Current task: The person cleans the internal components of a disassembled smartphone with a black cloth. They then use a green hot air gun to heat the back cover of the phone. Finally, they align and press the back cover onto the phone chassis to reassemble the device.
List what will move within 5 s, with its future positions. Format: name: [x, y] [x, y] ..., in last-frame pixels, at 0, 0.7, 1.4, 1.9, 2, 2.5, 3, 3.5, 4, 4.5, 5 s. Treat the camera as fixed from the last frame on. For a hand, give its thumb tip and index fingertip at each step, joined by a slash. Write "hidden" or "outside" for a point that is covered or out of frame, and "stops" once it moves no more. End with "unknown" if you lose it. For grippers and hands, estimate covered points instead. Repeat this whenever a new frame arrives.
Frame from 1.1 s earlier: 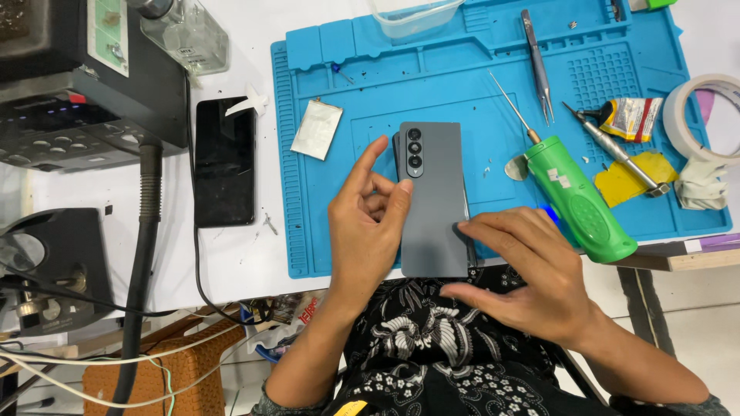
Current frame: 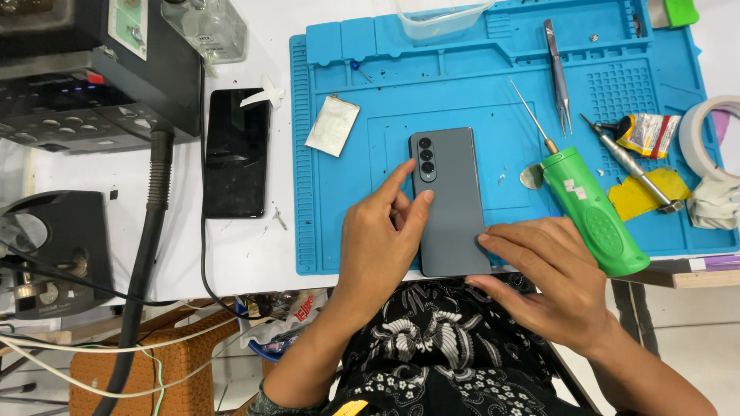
gray foldable smartphone: [450, 202] [448, 203] [447, 202] [449, 198] [449, 198] [450, 200] [450, 202] [449, 204] [443, 203] [443, 207] [441, 220]
left hand: [429, 202]/[418, 165] [430, 202]/[420, 166] [439, 215]/[416, 167] [464, 289]/[458, 254] [466, 293]/[458, 250] [456, 248]/[460, 223] [454, 185]/[435, 135] [467, 174]/[437, 137] [459, 163]/[439, 142] [457, 169]/[434, 139] [426, 214]/[430, 162]
right hand: [468, 283]/[482, 248] [466, 286]/[476, 248] [475, 283]/[479, 242] [477, 285]/[480, 239] [479, 286]/[487, 233] [473, 287]/[476, 232] [462, 285]/[477, 233] [460, 286]/[476, 235] [463, 295]/[473, 232] [465, 262]/[459, 223] [476, 268]/[453, 225]

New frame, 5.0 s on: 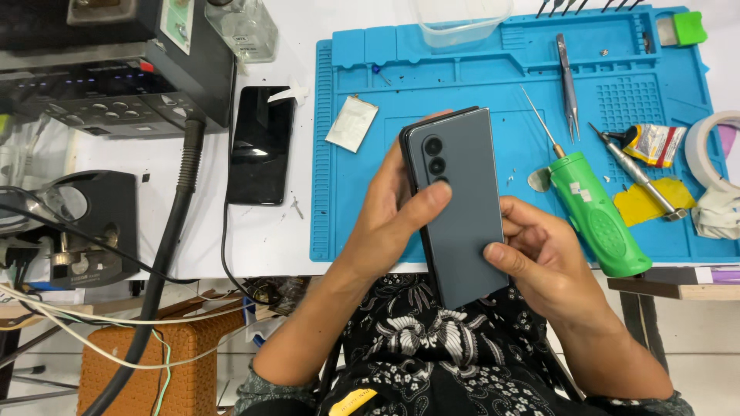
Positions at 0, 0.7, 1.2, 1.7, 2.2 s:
gray foldable smartphone: [458, 206] [426, 198] [424, 160] [416, 157] [427, 143]
left hand: [446, 192]/[451, 150] [446, 201]/[452, 150] [453, 177]/[417, 135] [406, 152]/[415, 118] [421, 140]/[395, 116]
right hand: [489, 254]/[468, 216] [454, 258]/[439, 249] [470, 229]/[457, 187] [464, 200]/[449, 152] [483, 214]/[472, 156]

